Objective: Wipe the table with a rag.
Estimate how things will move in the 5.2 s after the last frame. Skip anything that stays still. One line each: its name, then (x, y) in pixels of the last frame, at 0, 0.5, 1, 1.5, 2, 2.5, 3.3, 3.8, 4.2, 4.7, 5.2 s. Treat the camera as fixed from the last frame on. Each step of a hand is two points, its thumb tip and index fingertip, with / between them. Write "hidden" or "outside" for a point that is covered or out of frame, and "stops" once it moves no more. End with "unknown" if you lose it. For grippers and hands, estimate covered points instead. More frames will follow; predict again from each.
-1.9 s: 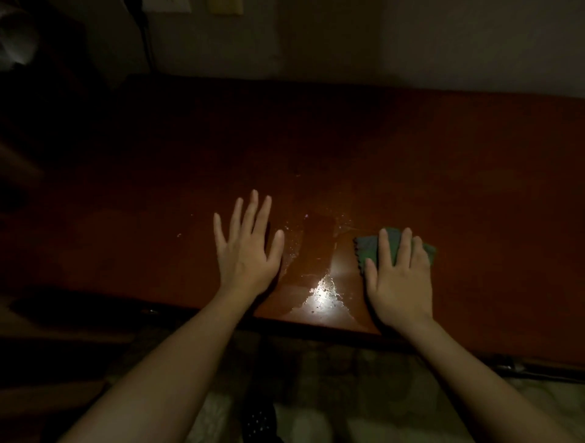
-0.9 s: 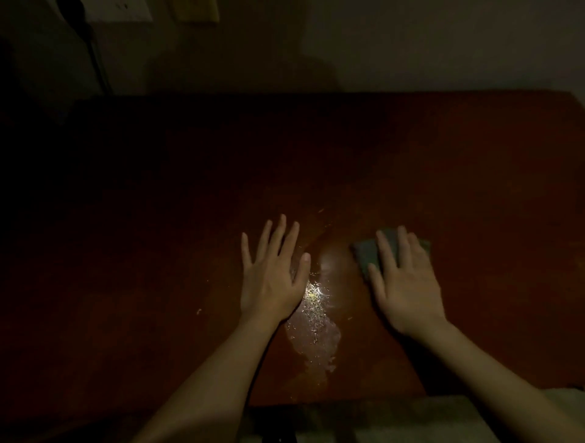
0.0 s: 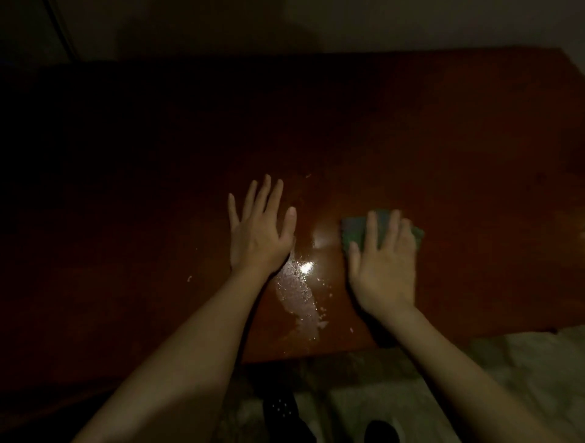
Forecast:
green rag: (380, 236) (326, 253) (339, 211) (369, 151) (358, 106) (316, 113) (315, 158) (269, 209) (268, 240) (279, 295) (289, 261)
left hand: (293, 207)/(278, 179) (290, 200)/(277, 171) (276, 176)/(265, 151) (273, 148)/(259, 130) (276, 119)/(263, 106) (272, 119)/(259, 106) (224, 169)/(219, 148) (220, 189)/(219, 166) (207, 217)/(206, 189) (184, 246)/(185, 214) (154, 243)/(150, 217)
right hand: (357, 240)/(381, 217) (308, 264)/(320, 232) (324, 222)/(332, 199) (352, 158)/(362, 140) (342, 112)/(356, 92) (298, 124)/(308, 101) (290, 161)/(312, 142) (246, 222)/(265, 194) (243, 254)/(265, 222) (258, 318)/(274, 278) (269, 273)/(287, 238)

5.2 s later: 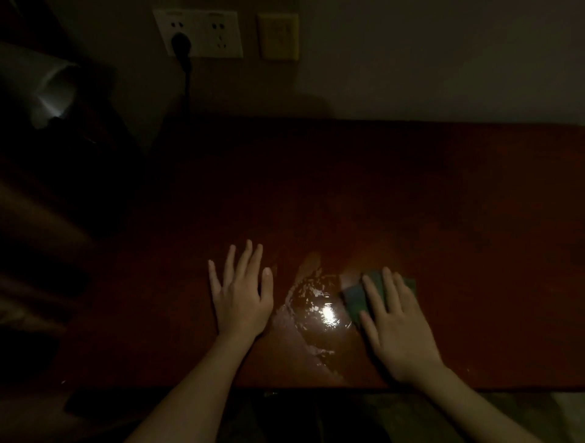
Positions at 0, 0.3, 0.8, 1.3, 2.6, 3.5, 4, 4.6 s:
green rag: (378, 294) (330, 306) (359, 265) (321, 217) (312, 171) (330, 188) (341, 238) (278, 300)
left hand: (268, 267)/(256, 244) (259, 262)/(250, 241) (256, 257)/(249, 235) (261, 226)/(256, 206) (268, 153)/(261, 146) (264, 173)/(261, 162) (245, 229)/(249, 213) (221, 273)/(224, 247)
right hand: (363, 303)/(372, 274) (318, 327)/(323, 293) (343, 270)/(355, 244) (302, 225)/(316, 204) (296, 183)/(303, 164) (317, 199)/(327, 176) (317, 238)/(343, 220) (253, 318)/(276, 285)

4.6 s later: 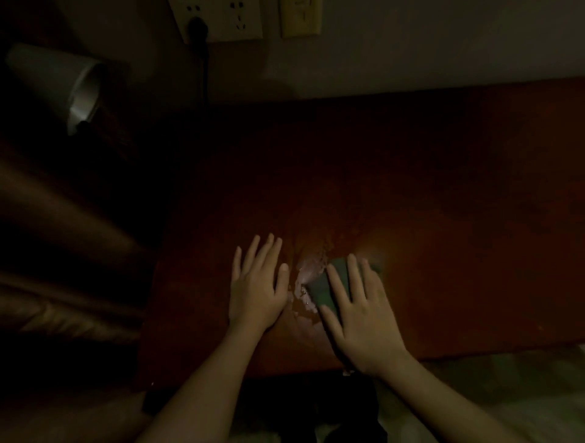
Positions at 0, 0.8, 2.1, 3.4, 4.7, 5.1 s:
green rag: (343, 282) (297, 278) (285, 228) (306, 136) (265, 221) (259, 255)
left hand: (285, 261)/(278, 236) (238, 262)/(227, 239) (243, 207)/(239, 190) (242, 141)/(237, 132) (200, 194)/(206, 181) (193, 215)/(202, 199)
right hand: (323, 302)/(336, 268) (275, 299)/(286, 262) (271, 245)/(277, 213) (295, 144)/(297, 126) (250, 238)/(257, 210) (241, 277)/(253, 245)

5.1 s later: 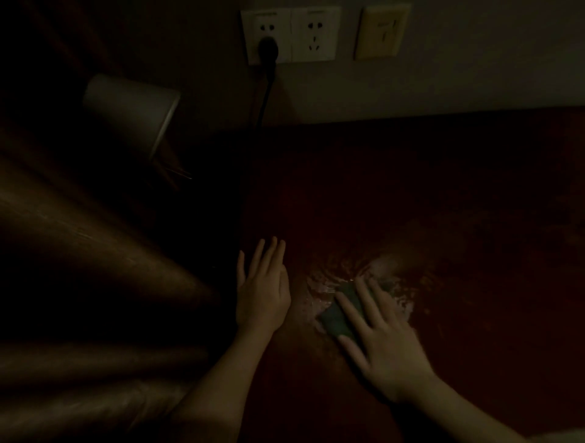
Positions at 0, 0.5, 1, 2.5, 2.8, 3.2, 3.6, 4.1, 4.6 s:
green rag: (355, 307) (438, 336) (459, 360) (375, 392) (409, 380) outside hidden hidden hidden
left hand: (285, 264)/(281, 239) (287, 291)/(281, 261) (289, 324)/(282, 285) (334, 396)/(317, 340) (356, 359)/(342, 301) (540, 328)/(528, 230) outside unknown
right hand: (341, 333)/(343, 293) (413, 348)/(426, 312) (433, 367)/(447, 327) (394, 402)/(376, 361) (434, 403)/(418, 353) outside unknown

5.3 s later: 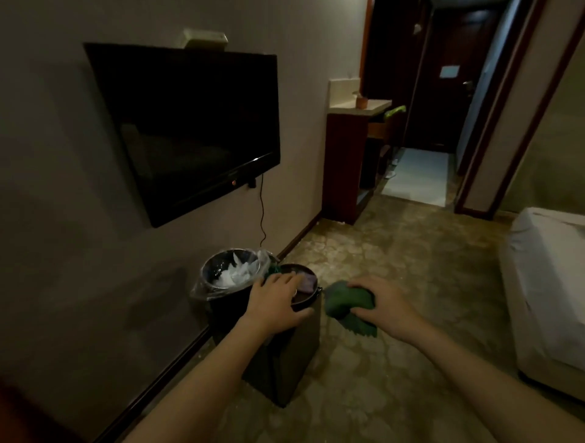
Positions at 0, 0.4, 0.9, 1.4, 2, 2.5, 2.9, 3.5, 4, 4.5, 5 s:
green rag: (350, 306) (341, 243) (328, 220) (300, 220) (289, 230) (290, 256) (293, 263) stops
purple rag: (307, 282) (307, 282) (307, 282) (307, 282) (307, 282) (307, 282) (307, 282) (307, 287) (307, 286) (307, 286) (309, 266)
left hand: (314, 306)/(305, 268) (320, 246)/(310, 223) (313, 228)/(297, 214) (297, 230)/(278, 225) (294, 237)/(279, 242) (305, 256)/(297, 271) (309, 269)/(302, 281) (315, 278)/(309, 290) (316, 280)/(310, 291) (316, 279)/(309, 290) (318, 266)/(311, 274)
right hand: (352, 313)/(348, 289) (341, 247)/(336, 233) (332, 224)/(324, 215) (302, 222)/(293, 218) (291, 231)/(283, 232) (290, 255)/(283, 258) (293, 264)/(284, 267) (311, 281)/(300, 289) (308, 282)/(302, 287) (307, 281)/(302, 286) (308, 264)/(305, 266)

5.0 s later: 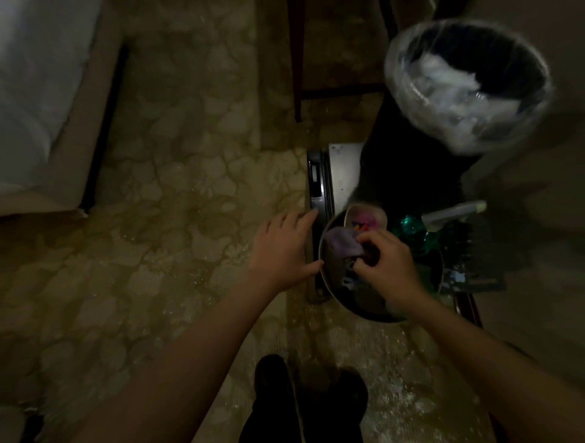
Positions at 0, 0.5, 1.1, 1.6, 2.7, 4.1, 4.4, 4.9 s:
purple rag: (347, 250) (355, 48) outside outside outside outside outside outside
left hand: (326, 255)/(315, 201) (278, 74)/outside outside outside outside outside outside outside
right hand: (355, 260)/(357, 246) (376, 91)/(378, 40) outside outside outside outside outside outside

